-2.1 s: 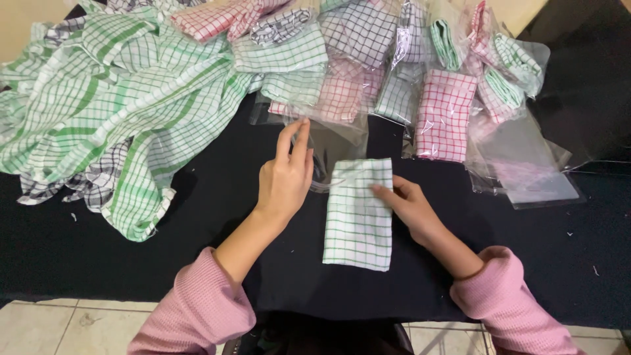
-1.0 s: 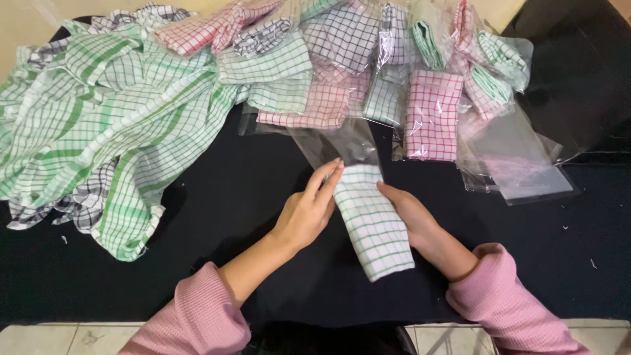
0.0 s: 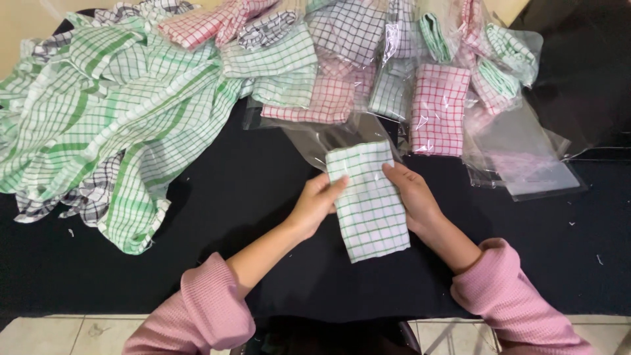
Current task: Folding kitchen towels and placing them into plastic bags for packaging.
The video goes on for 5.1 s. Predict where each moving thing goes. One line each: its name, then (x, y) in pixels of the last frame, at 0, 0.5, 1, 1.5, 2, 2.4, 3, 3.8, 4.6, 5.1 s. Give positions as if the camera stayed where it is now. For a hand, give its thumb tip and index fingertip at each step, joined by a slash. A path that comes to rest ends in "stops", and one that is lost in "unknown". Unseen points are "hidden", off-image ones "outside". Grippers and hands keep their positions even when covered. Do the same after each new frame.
folded green checked towel: (368, 201) (349, 195) (360, 186) (349, 180) (323, 182) (310, 190) (332, 189) outside (419, 11) (419, 11)
clear plastic bag: (345, 148) (328, 149) (316, 156) (305, 163) (311, 178) (313, 186) (341, 197) outside (417, 20) (417, 20)
green striped checked towel: (168, 65) (168, 65) (168, 65) (168, 65) (168, 65) (168, 65) (168, 65) (168, 65) (168, 65) (154, 84)
left hand: (350, 174)/(353, 177) (332, 171)/(334, 172) (344, 182)/(346, 188) (339, 181)/(348, 189) (360, 203)/(369, 213) (367, 214)/(379, 217) (372, 234)/(378, 236) (353, 215)/(369, 220) (226, 139)/(225, 131) (109, 101)/(110, 105)
right hand: (384, 167)/(374, 167) (370, 202)/(360, 180) (385, 187)/(397, 172) (389, 183)/(412, 161) (364, 178)/(372, 168) (357, 185)/(374, 178) (386, 160)/(368, 182) outside (436, 189)/(437, 173) (440, 194)/(442, 175)

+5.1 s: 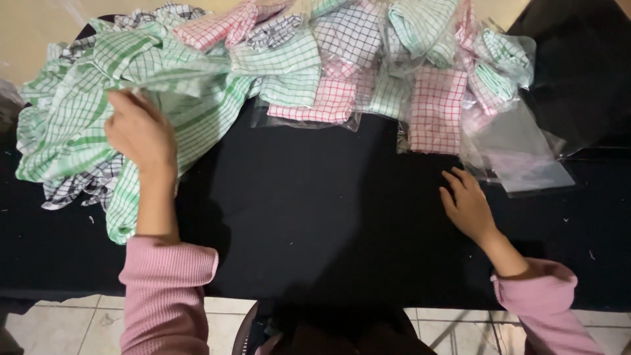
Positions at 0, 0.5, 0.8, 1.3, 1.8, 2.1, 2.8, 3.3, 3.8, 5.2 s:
green striped checked towel: (177, 81) (267, 142) (316, 189) (350, 202) (383, 222) (375, 217) (380, 212) (402, 189) (367, 144) (351, 170)
bagged red checked towel: (204, 32) (208, 53) (204, 84) (204, 86) (204, 86) (185, 72) stops
bagged red checked towel: (250, 17) (253, 36) (251, 57) (253, 63) (260, 79) (228, 56) (230, 62) stops
bagged black checked towel: (274, 32) (284, 41) (289, 38) (286, 31) (286, 31) (259, 22) stops
bagged green checked towel: (275, 56) (290, 64) (294, 72) (301, 72) (311, 66) (283, 49) stops
bagged green checked towel: (288, 90) (288, 90) (288, 90) (288, 90) (295, 76) stops
bagged pink checked towel: (319, 105) (319, 105) (319, 105) (319, 105) (331, 94) (310, 98) stops
left hand: (138, 96)/(138, 100) (297, 185)/(289, 166) (386, 255)/(396, 252) (313, 155)/(309, 143) (309, 124)/(306, 110) (270, 89)/(272, 87) (313, 179)/(303, 143) (289, 157)/(299, 151) (260, 61)/(263, 61) (256, 224)/(253, 188)
right hand: (442, 189)/(444, 171) (441, 189)/(441, 172) (399, 218)/(398, 184) (430, 217)/(428, 210) (466, 225)/(468, 235) (455, 225)/(451, 229) (482, 147)/(471, 147) (501, 149)/(502, 143) (519, 128)/(526, 125) (489, 254)/(493, 254)

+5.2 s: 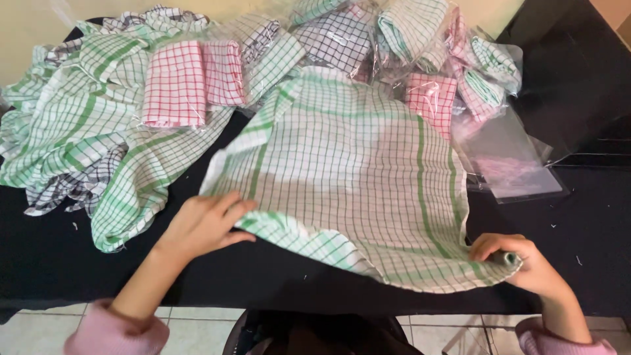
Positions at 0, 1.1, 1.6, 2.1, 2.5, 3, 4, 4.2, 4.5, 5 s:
green striped checked towel: (345, 182) (348, 226) (347, 227) (337, 221) (335, 222) (337, 222) (339, 192) stops
left hand: (249, 237)/(247, 201) (267, 248)/(278, 235) (258, 278)/(270, 239) (251, 303)/(263, 299) (246, 308)/(231, 299) (244, 303)/(237, 290) (239, 172)/(244, 170) (235, 175)/(239, 167) (222, 181)/(225, 172) (220, 175)/(236, 164)
right hand: (481, 268)/(485, 267) (483, 339)/(490, 340) (488, 329)/(490, 330) (494, 311)/(506, 311) (509, 321)/(525, 321) (518, 319)/(531, 315) (455, 188)/(459, 184) (455, 186)/(457, 180) (455, 183)/(459, 175) (472, 171)/(477, 171)

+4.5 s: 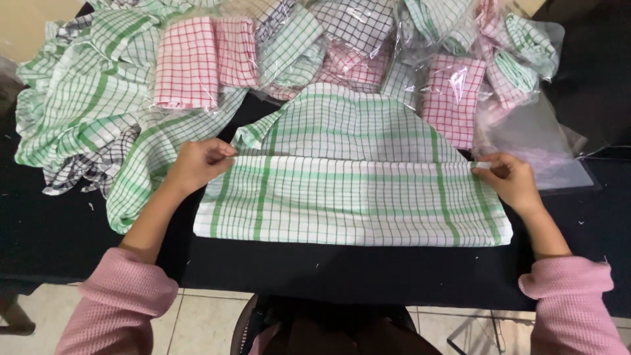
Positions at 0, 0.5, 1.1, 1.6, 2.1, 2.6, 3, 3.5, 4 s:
green striped checked towel: (353, 176) (351, 176) (351, 176) (351, 176) (348, 169) (340, 169) (347, 165) (347, 197) (350, 201)
left hand: (234, 163)/(236, 154) (231, 157)/(248, 146) (294, 205)/(290, 172) (263, 191)/(246, 161) (296, 116)/(287, 101) (276, 99)/(283, 98) (229, 97)/(241, 84) (198, 172)/(212, 162) (207, 219)/(222, 212)
right hand: (475, 171)/(479, 163) (495, 159)/(500, 159) (427, 199)/(420, 174) (455, 190)/(457, 168) (397, 116)/(400, 94) (382, 122)/(382, 111) (450, 113)/(451, 104) (500, 200)/(495, 193) (500, 221)/(490, 218)

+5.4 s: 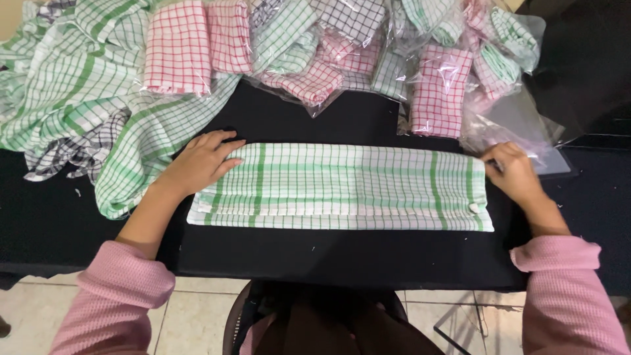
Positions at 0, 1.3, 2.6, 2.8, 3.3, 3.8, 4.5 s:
green striped checked towel: (343, 187) (344, 190) (350, 189) (351, 188) (366, 189) (355, 199) (372, 198)
left hand: (239, 163)/(244, 142) (310, 196)/(311, 176) (226, 174)/(201, 151) (214, 169)/(195, 167) (214, 179)/(215, 145) (226, 206)/(229, 152) (273, 193)/(273, 110)
right hand: (482, 164)/(480, 161) (406, 192)/(399, 173) (473, 183)/(485, 159) (471, 186)/(471, 172) (512, 199)/(541, 203) (468, 199)/(484, 165) (359, 156)/(361, 146)

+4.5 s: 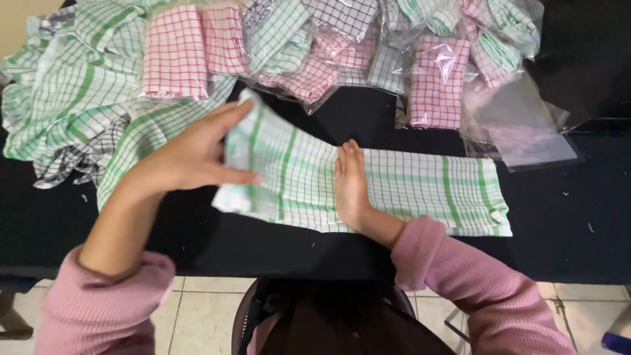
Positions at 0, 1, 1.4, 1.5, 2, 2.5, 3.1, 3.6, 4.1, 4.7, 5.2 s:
green striped checked towel: (360, 190) (364, 188) (367, 185) (388, 184) (407, 187) (411, 189) (409, 190) (411, 192) (410, 193) (410, 193) (432, 192)
left hand: (262, 190)/(259, 108) (230, 183)/(222, 123) (272, 171)/(278, 101) (322, 165)/(328, 86) (339, 190)/(340, 152) (344, 212)/(344, 167) (337, 222)/(334, 166) (343, 195)/(344, 164) (334, 209)/(330, 162) (340, 213)/(331, 159) (377, 183)/(381, 145)
right hand: (351, 150)/(355, 141) (343, 152)/(334, 142) (344, 152)/(332, 145) (351, 152)/(337, 143) (392, 177)/(394, 147) (416, 222)/(438, 157) (434, 200)/(438, 138) (366, 154)/(365, 132) (378, 182)/(384, 156) (386, 159)/(380, 143) (418, 157)/(388, 150)

